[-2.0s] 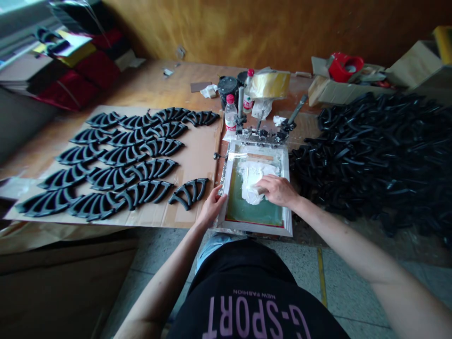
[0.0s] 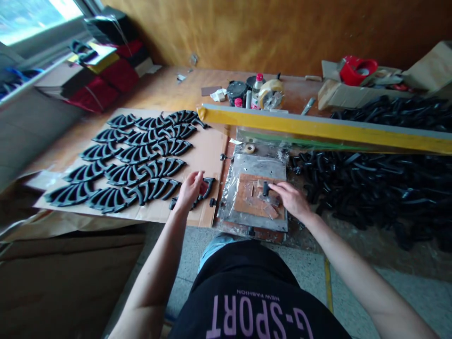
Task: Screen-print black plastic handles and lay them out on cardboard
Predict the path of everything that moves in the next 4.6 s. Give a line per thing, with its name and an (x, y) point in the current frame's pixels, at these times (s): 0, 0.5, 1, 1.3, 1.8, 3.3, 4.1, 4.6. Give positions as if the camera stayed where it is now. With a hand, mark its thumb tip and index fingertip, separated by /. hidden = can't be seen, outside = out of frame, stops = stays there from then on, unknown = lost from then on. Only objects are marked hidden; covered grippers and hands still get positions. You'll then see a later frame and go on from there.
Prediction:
screen printing frame with green mesh: (311, 132) (269, 189) (260, 192) (260, 192) (269, 191) (290, 136) stops
small ink-covered squeegee: (278, 120) (278, 120) (260, 191) (260, 188) (264, 121) stops
bunch of black plastic handles: (201, 190) (201, 190) (201, 190) (201, 190) (201, 190) (194, 191) (187, 180) (187, 164)
black plastic handle: (269, 189) hidden hidden hidden hidden (177, 202) (163, 187) (167, 167)
left hand: (201, 174)/(204, 175) (219, 180)/(228, 179) (230, 197)/(227, 190) (230, 197)/(228, 190) (217, 178)/(228, 180) (208, 197)/(200, 193) (199, 195)/(195, 185) (197, 179)/(195, 170)
right hand: (282, 191)/(272, 186) (303, 177)/(297, 171) (268, 191)/(262, 192) (269, 194)/(263, 196) (288, 149)/(291, 133) (269, 193)/(272, 193) (210, 197)/(208, 195) (199, 184)/(198, 175)

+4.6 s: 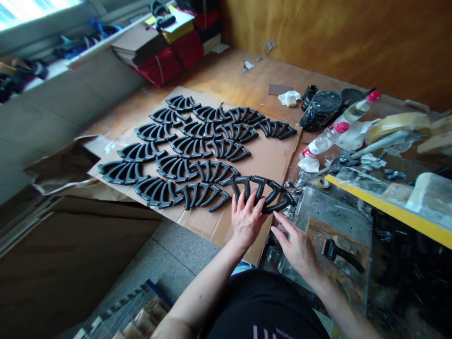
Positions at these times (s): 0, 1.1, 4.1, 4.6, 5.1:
screen printing frame with green mesh: (392, 215) (392, 215) hidden hidden outside
clear plastic bottle with red cap: (360, 109) (360, 109) (360, 109) (403, 105) outside
bunch of black plastic handles: (258, 191) (271, 145) stops
left hand: (265, 213)/(265, 199) (275, 157)/(272, 150) unknown
right hand: (274, 228)/(271, 212) (270, 165)/(275, 155) unknown

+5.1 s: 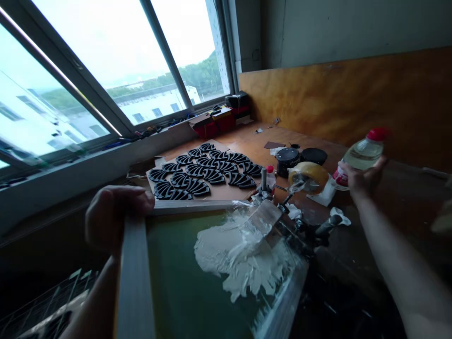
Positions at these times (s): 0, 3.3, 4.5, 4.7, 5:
screen printing frame with green mesh: (205, 268) hidden (222, 291) stops
small ink-covered squeegee: (260, 222) (260, 222) (249, 253) (245, 258) (243, 255)
clear plastic bottle with red cap: (359, 158) (349, 184) stops
right hand: (341, 161)/(367, 153) (397, 191)/(398, 180) (247, 263)/(250, 259) (240, 271)/(245, 264) (240, 270)/(244, 263)

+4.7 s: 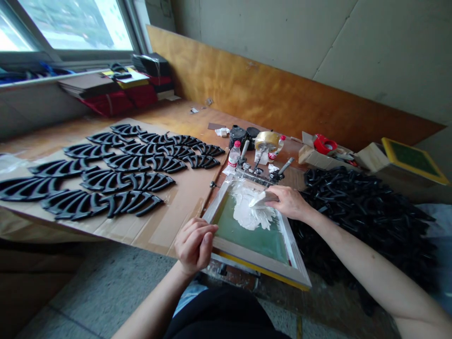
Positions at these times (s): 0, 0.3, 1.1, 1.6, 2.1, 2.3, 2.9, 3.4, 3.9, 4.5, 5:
screen printing frame with green mesh: (253, 226) (254, 224) (254, 223) (252, 224) (252, 223) (252, 222) (254, 220) (255, 218) (257, 218) (259, 216) (260, 216)
small ink-covered squeegee: (263, 197) (261, 196) (260, 197) (257, 194) (256, 197) (259, 197) (251, 187) (255, 191) (248, 185) (262, 196) (259, 183)
right hand: (265, 203)/(265, 198) (265, 202)/(265, 198) (265, 200)/(264, 197) (255, 198)/(257, 194) (256, 200)/(258, 197) (255, 200)/(259, 198) (250, 193)/(253, 190) (256, 196)/(258, 191) (246, 191)/(247, 187) (259, 200)/(260, 195) (258, 188)/(259, 176)

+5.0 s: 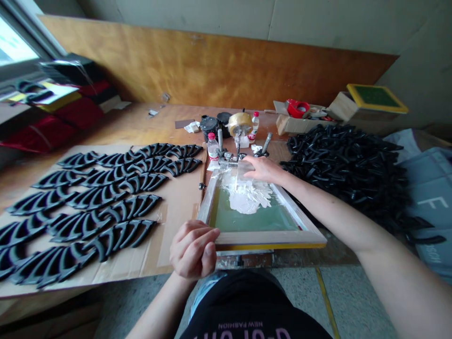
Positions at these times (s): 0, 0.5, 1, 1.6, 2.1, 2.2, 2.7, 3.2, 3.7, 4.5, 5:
screen printing frame with green mesh: (254, 208) (274, 173) (273, 192) (264, 170) (264, 170) (264, 170) (269, 169) (253, 199) (244, 216) (253, 219) (268, 168)
small ink-covered squeegee: (245, 170) (251, 153) (251, 153) (251, 153) (251, 153) (251, 153) (251, 153) (251, 153) (243, 217) (248, 176) (248, 176)
black plastic handle: hidden (251, 216) (251, 216) (219, 231) (189, 215) (188, 215) (190, 219) stops
black plastic handle: hidden hidden hidden hidden (287, 205) (286, 206) (247, 216) hidden hidden hidden (240, 214)
left hand: (210, 244)/(219, 234) (194, 151)/(211, 150) (152, 169)/(198, 167) (233, 225)/(238, 229) (196, 221)/(185, 229) (193, 220)/(184, 227) (193, 175)/(202, 179) unknown
right hand: (246, 175)/(244, 163) (295, 205)/(292, 205) (269, 213)/(269, 212) (238, 227)/(236, 227) (289, 211)/(288, 206) (288, 213)/(288, 206) (257, 216)/(249, 213) (277, 195)/(275, 191) (251, 217)/(246, 219) (269, 170)/(272, 160) (244, 219)/(246, 219)

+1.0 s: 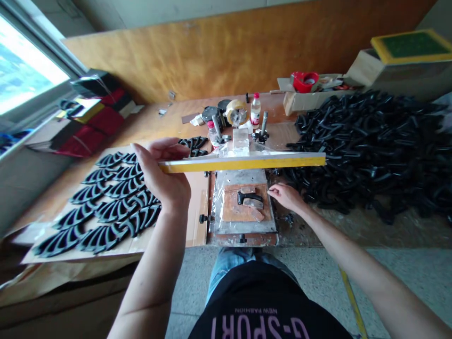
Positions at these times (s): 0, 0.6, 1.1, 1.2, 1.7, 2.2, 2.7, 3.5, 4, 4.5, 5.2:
screen printing frame with green mesh: (244, 162) (242, 145) (242, 145) (242, 145) (246, 142) (243, 178) (241, 197) (236, 193) (244, 141) (244, 141) (238, 179)
small ink-covered squeegee: (241, 140) (241, 140) (241, 140) (241, 140) (241, 140) (241, 140) (238, 197) (245, 159) stops
black plastic handle: (249, 197) (218, 210) (196, 199) (195, 199) (189, 198) stops
black plastic handle: hidden hidden (290, 186) (290, 188) (246, 198) hidden hidden hidden (239, 195) (185, 202) hidden
left hand: (131, 147)/(175, 145) (229, 204)/(237, 209) (203, 205)/(195, 212) (200, 204)/(194, 210) (182, 157)/(194, 162) unknown
right hand: (270, 194)/(271, 194) (235, 207)/(234, 207) (294, 193)/(294, 188) (293, 195)/(294, 189) (257, 198)/(249, 195) (276, 176)/(275, 172) (250, 197)/(246, 200) (265, 150)/(268, 140) (244, 200)/(246, 200) (301, 204)/(307, 207) (256, 199)/(255, 198)

